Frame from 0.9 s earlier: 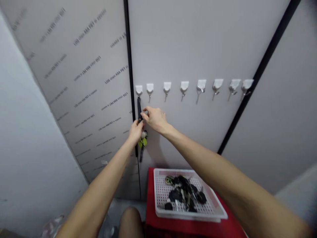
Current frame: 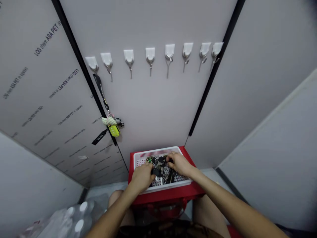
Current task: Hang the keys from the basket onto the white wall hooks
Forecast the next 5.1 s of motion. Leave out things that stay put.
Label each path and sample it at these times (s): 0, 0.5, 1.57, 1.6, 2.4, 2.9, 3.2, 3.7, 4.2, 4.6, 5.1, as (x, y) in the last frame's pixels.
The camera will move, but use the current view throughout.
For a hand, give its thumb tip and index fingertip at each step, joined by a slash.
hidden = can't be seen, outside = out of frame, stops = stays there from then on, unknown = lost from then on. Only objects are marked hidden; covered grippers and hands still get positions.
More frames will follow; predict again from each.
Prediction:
black-headed keys on a ring: hidden (156, 161) (111, 85) (110, 83) (113, 86) stops
keys with round green-black charm: (150, 160) (150, 160) (150, 160) (150, 160) (156, 162) (160, 164) (159, 165) (155, 165) (149, 160) (138, 114) (134, 94)
left hand: (153, 176)/(154, 171) (152, 160)/(149, 160) (104, 88)/(105, 77) (102, 85)/(103, 73) (156, 167)/(159, 159) (157, 168)/(158, 168) (154, 161)/(154, 162) (152, 162)/(151, 161) (148, 150)/(147, 149) (137, 107)/(139, 105) (133, 85)/(134, 89)
right hand: (170, 163)/(166, 162) (165, 164)/(158, 156) (110, 71)/(109, 73) (108, 67)/(107, 69) (168, 159)/(164, 157) (168, 165)/(165, 166) (167, 165)/(161, 159) (156, 168)/(154, 166) (151, 153)/(150, 155) (134, 89)/(136, 93) (133, 70)/(129, 70)

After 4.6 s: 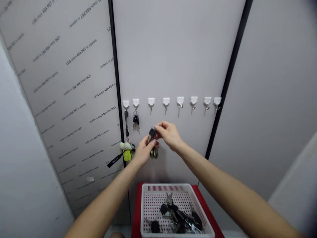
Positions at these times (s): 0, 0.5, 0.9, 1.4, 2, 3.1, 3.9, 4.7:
keys with round green-black charm: (154, 144) (151, 127) stops
black keys with metal clip: hidden hidden hidden hidden hidden (172, 208) (167, 171) (168, 127)
left hand: (156, 140)/(157, 138) (153, 122)/(153, 125) (151, 154)/(147, 148) (171, 220)/(172, 211) (159, 201)/(162, 197) (167, 212)/(171, 199) (172, 161)/(174, 169) (169, 124)/(169, 121)
right hand: (155, 127)/(156, 129) (153, 111)/(151, 111) (170, 173)/(167, 171) (185, 222)/(178, 211) (182, 204)/(182, 204) (181, 212)/(178, 204) (173, 155)/(171, 155) (170, 110)/(166, 109)

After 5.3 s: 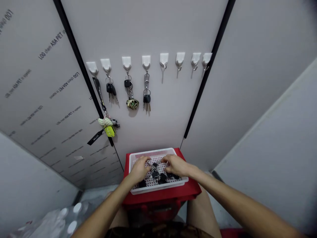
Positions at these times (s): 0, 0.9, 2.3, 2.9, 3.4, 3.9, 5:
black-headed keys on a ring: hidden (152, 169) (162, 86) stops
long black-headed keys on a ring: (174, 175) (174, 175) (174, 175) (166, 172) (170, 168) (174, 164) (176, 83)
left hand: (149, 167)/(151, 161) (148, 172)/(153, 166) (162, 101)/(159, 89) (161, 174)/(165, 170) (164, 174)/(164, 169) (182, 160)/(177, 157) (164, 134)/(165, 130)
right hand: (166, 169)/(161, 163) (159, 180)/(156, 181) (169, 81)/(167, 77) (170, 179)/(165, 176) (174, 178)/(172, 178) (175, 152)/(173, 150) (184, 104)/(180, 99)

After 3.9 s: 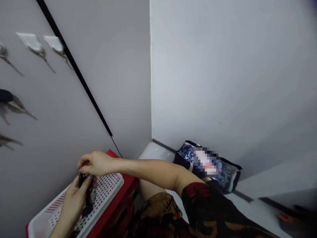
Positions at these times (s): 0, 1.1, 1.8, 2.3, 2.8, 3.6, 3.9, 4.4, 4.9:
long black-headed keys on a ring: (86, 188) (31, 88) stops
bunch of silver and black keys: (65, 219) (65, 219) (71, 216) (67, 215) (65, 220) (55, 123) (41, 71) (48, 77) (48, 77)
left hand: (94, 175)/(93, 173) (48, 166)/(55, 158) (67, 216)/(75, 204) (65, 220)/(74, 205) (64, 214)/(68, 204) (58, 125)/(53, 116) (41, 82)/(22, 67) (64, 163)/(67, 151) outside
right hand: (81, 174)/(77, 173) (50, 114)/(41, 109) (80, 217)/(81, 207) (75, 216)/(82, 210) (73, 219)/(75, 212) (46, 118)/(50, 122) (37, 58)/(37, 61) (71, 103)/(64, 96) (92, 214)/(87, 210)

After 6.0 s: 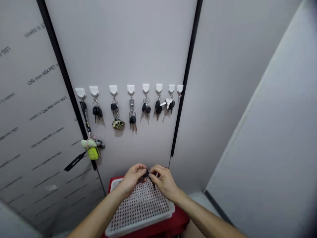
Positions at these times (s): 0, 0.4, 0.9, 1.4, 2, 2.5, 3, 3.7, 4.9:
lanyard keychain with neon yellow tag: (91, 146) (91, 146) (91, 146) (91, 146) (91, 146) (98, 144) (66, 122) (115, 180) (129, 203)
black-headed keys on a ring: (97, 112) (97, 112) (97, 112) (97, 112) (97, 112) (97, 109) (88, 87) (137, 148) hidden
keys with round green-black charm: (117, 118) (117, 118) (117, 118) (117, 118) (117, 118) (111, 120) (102, 93) (145, 189) hidden
black keys with metal clip: (132, 116) (132, 116) (132, 116) (132, 116) (132, 116) (132, 116) (132, 116) (132, 116) (131, 92)
black-headed keys on a ring: (146, 108) (146, 108) (146, 108) (146, 108) (146, 108) (146, 108) (146, 108) (146, 108) (145, 100)
small black key set: (147, 175) (180, 114) (180, 103) stops
left hand: (148, 169)/(147, 168) (179, 129)/(180, 120) (165, 136)/(166, 128) (147, 129)/(130, 103) (104, 127)/(95, 112) (91, 113)/(93, 117) (78, 82)/(76, 86) (123, 142)/(124, 149) (130, 89)/(133, 89)
right hand: (151, 173)/(150, 175) (182, 108)/(180, 111) (182, 102)/(181, 106) (156, 128)/(169, 100) (128, 131)/(127, 118) (112, 112)/(112, 117) (100, 71)/(100, 76) (148, 179)/(148, 183) (147, 86)/(147, 92)

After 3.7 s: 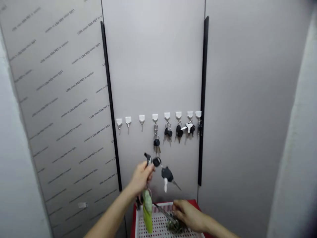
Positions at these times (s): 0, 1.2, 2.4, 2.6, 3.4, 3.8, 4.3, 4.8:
lanyard keychain with neon yellow tag: (147, 202) (165, 226) stops
black keys with metal clip: (157, 139) (158, 121) hidden hidden hidden hidden hidden hidden
long black-headed keys on a ring: (179, 132) (179, 132) (181, 130) (180, 121) (170, 205) hidden hidden hidden
small black key set: (200, 128) (200, 128) (200, 128) (200, 128) (200, 128) (200, 127) (181, 183) hidden
left hand: (154, 165)/(153, 172) (157, 120)/(159, 120) (185, 131)/(183, 132) (183, 121)/(184, 122) (175, 212)/(176, 208) (163, 229)/(166, 219) (159, 224)/(161, 220) (160, 170)/(160, 179)
right hand: (176, 211)/(176, 216) (169, 117)/(169, 121) (193, 127)/(194, 125) (199, 118)/(197, 118) (187, 168)/(183, 167) (201, 123)/(201, 123) (181, 181)/(178, 181) (180, 165)/(179, 183)

